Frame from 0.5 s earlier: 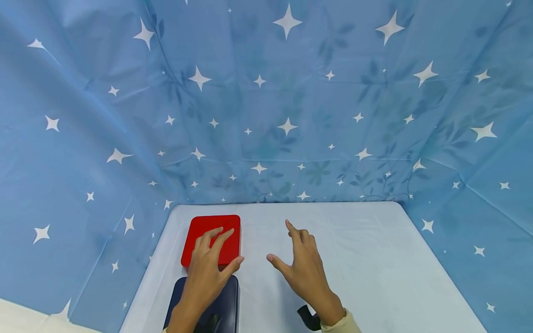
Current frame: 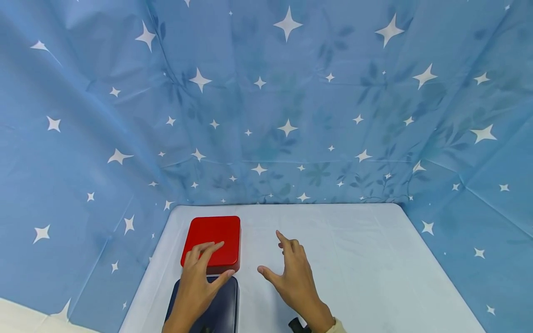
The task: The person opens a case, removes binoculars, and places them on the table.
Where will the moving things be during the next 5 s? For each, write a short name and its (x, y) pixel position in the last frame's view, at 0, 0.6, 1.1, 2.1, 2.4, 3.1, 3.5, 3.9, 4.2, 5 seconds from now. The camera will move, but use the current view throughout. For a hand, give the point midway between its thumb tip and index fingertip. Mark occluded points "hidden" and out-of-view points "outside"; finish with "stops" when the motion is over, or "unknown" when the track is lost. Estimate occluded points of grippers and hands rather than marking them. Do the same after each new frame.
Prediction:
dark blue square tin lid: (208, 306) (208, 306) (208, 306) (208, 306) (208, 306) (203, 309) (202, 308) (203, 307) (204, 304) (222, 296)
left hand: (232, 258) (224, 271) (214, 279) (198, 291) (193, 295) (188, 307) (186, 307) (186, 306) (189, 302) (205, 289)
right hand: (271, 251) (259, 261) (250, 270) (237, 288) (235, 295) (233, 302) (234, 304) (234, 302) (237, 298) (255, 287)

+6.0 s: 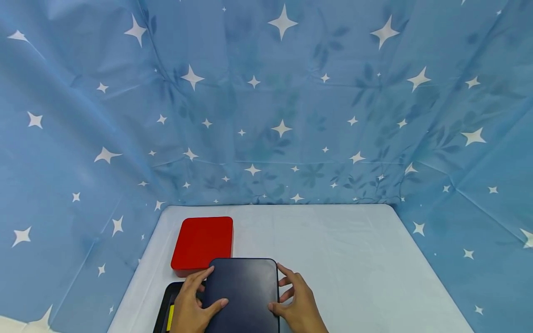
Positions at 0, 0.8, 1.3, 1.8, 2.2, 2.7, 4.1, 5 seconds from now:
dark blue square tin lid: (242, 296) (262, 298) (273, 300) (281, 302) (284, 304) (284, 305) stops
left hand: (226, 285) (245, 288) (256, 291) (264, 294) (267, 298) (268, 300) (270, 305) (270, 306)
right hand: (276, 286) (295, 292) (308, 295) (315, 298) (318, 301) (319, 303) (319, 309) (319, 312)

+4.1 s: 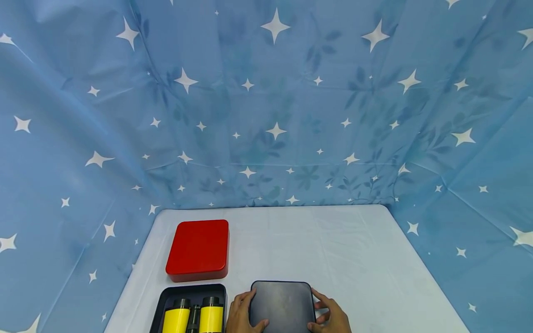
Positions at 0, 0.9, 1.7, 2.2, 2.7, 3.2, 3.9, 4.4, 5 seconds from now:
left hand: (266, 308) (266, 309) (266, 309) (270, 304) (263, 297) (243, 297) (208, 297) (194, 303) (189, 311)
right hand: (315, 311) (315, 313) (315, 314) (312, 303) (294, 297) (271, 295) (240, 299) (222, 304) (210, 312)

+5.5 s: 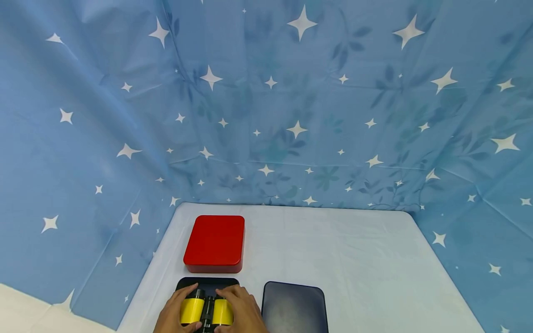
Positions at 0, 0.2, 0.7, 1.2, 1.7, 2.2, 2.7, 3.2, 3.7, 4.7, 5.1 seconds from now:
yellow and black binoculars: (207, 313) (208, 312) (208, 312) (208, 312) (205, 311) (204, 310) (202, 308) (210, 303) (224, 301) (250, 300) (260, 302)
left hand: (203, 307) (203, 308) (201, 312) (199, 313) (200, 309) (198, 310) (193, 307) (199, 303) (213, 299) (242, 296) (250, 297)
right hand: (217, 311) (218, 313) (220, 314) (220, 314) (219, 314) (215, 312) (214, 307) (225, 301) (240, 296) (269, 295) (279, 298)

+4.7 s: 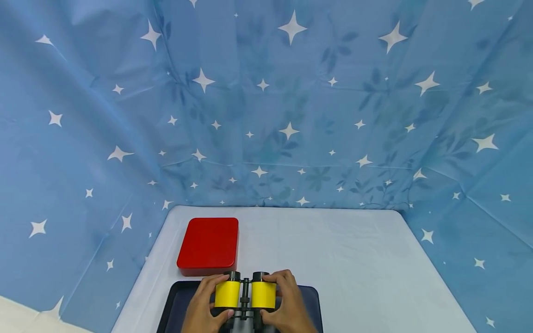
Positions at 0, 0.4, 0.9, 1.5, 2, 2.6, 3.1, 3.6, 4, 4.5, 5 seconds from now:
yellow and black binoculars: (245, 301) (255, 302) (267, 303) (283, 304) (294, 307) (305, 310) (313, 311) (324, 313) (331, 315) (338, 317) (344, 318)
left hand: (236, 296) (245, 297) (259, 297) (274, 297) (286, 300) (296, 303) (306, 304) (316, 307) (323, 310) (329, 313) (334, 315)
right hand: (264, 295) (274, 297) (288, 298) (304, 300) (316, 305) (326, 309) (335, 310) (344, 312) (351, 315) (359, 316) (365, 316)

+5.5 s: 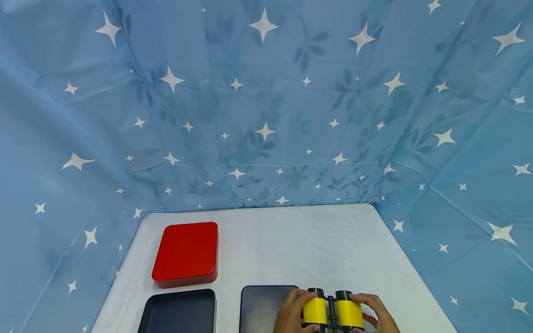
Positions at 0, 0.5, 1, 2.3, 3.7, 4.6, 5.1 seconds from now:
yellow and black binoculars: (332, 315) (338, 317) (342, 318) stops
left hand: (322, 312) (328, 314) (332, 315) (335, 316) (301, 297) (258, 275) (230, 263)
right hand: (353, 310) (360, 313) (364, 313) (362, 316) (308, 285) (272, 266) (250, 258)

